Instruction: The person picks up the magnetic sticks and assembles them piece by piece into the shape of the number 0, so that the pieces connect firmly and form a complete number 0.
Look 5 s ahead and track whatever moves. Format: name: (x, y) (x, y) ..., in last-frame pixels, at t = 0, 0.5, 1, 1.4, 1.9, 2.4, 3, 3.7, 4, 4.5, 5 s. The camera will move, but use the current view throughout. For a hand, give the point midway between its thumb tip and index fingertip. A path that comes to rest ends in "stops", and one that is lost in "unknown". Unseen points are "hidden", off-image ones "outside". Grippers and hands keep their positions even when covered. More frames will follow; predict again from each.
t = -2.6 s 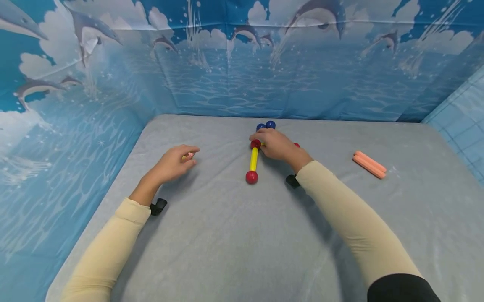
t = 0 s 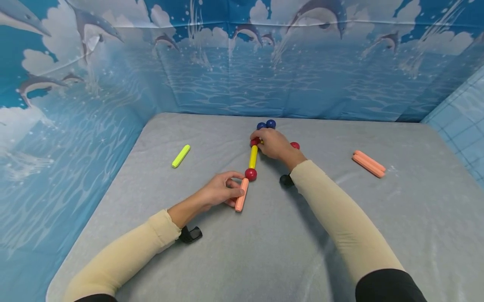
left hand: (252, 186) (255, 187) (256, 188) (256, 188) (256, 187) (256, 188) (244, 176) (252, 172) (257, 172) stops
right hand: (261, 144) (261, 143) (259, 144) (259, 143) (259, 143) (259, 143) (294, 146) (290, 134) (283, 131) stops

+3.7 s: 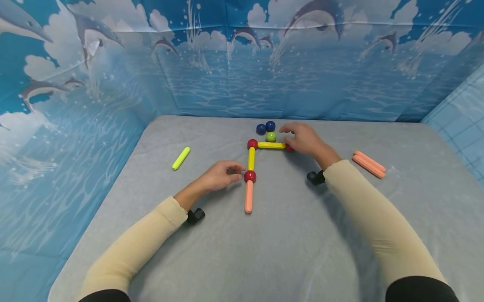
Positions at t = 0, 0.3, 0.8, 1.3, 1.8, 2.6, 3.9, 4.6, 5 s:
green magnetic ball: (271, 137) (271, 137) (271, 136) (274, 135) (277, 172) (261, 210) (249, 217) stops
left hand: (252, 174) (257, 174) (259, 174) (259, 173) (260, 172) (260, 172) (261, 173) (255, 171) (246, 193)
right hand: (289, 136) (282, 133) (278, 135) (279, 133) (283, 174) (269, 212) (258, 220) (260, 216) (298, 192)

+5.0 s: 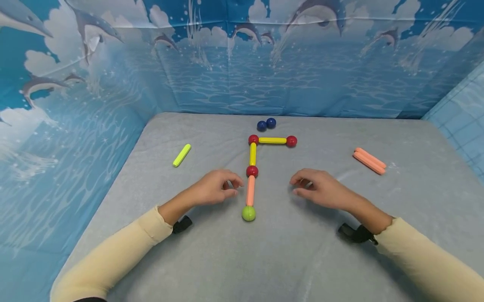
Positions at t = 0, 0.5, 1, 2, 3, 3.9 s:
orange magnetic stick: (369, 164) (369, 164) (364, 161) (359, 165) (311, 185) (282, 204)
left hand: (247, 190) (255, 210) stops
right hand: (299, 189) (364, 157) (375, 161) (364, 163) (313, 185) (282, 205)

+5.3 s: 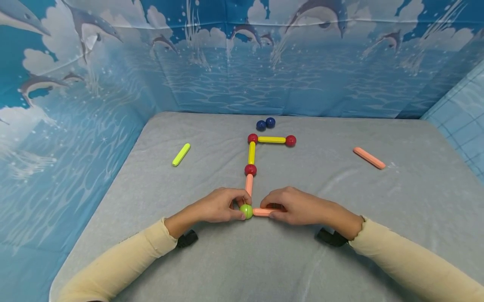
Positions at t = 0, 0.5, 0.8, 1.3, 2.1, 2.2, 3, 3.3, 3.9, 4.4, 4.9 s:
blue magnetic ball: (270, 122) (270, 122) (270, 122) (270, 122) (270, 123) (272, 124) (278, 128) (278, 126) (300, 124) (314, 152) (312, 182)
right hand: (272, 212) (272, 212) (279, 183) (287, 136) (282, 123) (283, 123) (286, 127) (285, 124) (303, 123) (317, 152) (317, 184)

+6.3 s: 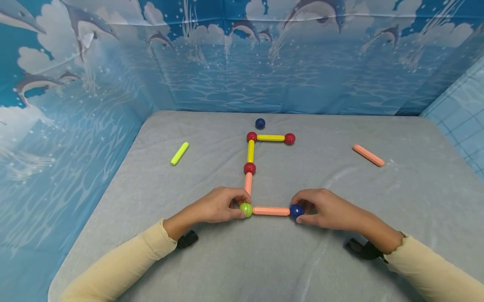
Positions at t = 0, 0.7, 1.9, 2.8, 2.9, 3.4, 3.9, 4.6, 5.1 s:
orange magnetic stick: (369, 155) (369, 155) (369, 155) (369, 155) (369, 155) (369, 155) (367, 152) (361, 155) (327, 168)
left hand: (255, 211) (255, 197) (262, 165) stops

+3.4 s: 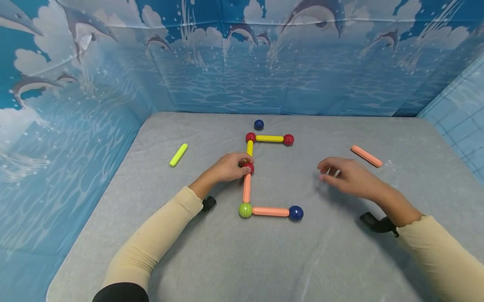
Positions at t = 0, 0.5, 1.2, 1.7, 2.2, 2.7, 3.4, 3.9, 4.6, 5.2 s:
orange magnetic stick: (367, 156) (366, 157) (360, 159) (325, 172) (301, 178) (296, 183) (293, 187) stops
left hand: (259, 167) (259, 167) (259, 168) (258, 168) (259, 168) (258, 168) (259, 167) (259, 167) (259, 167) (254, 136)
right hand: (327, 174) (374, 153) (363, 155) (328, 162) (308, 168) (303, 173) (299, 177) stops

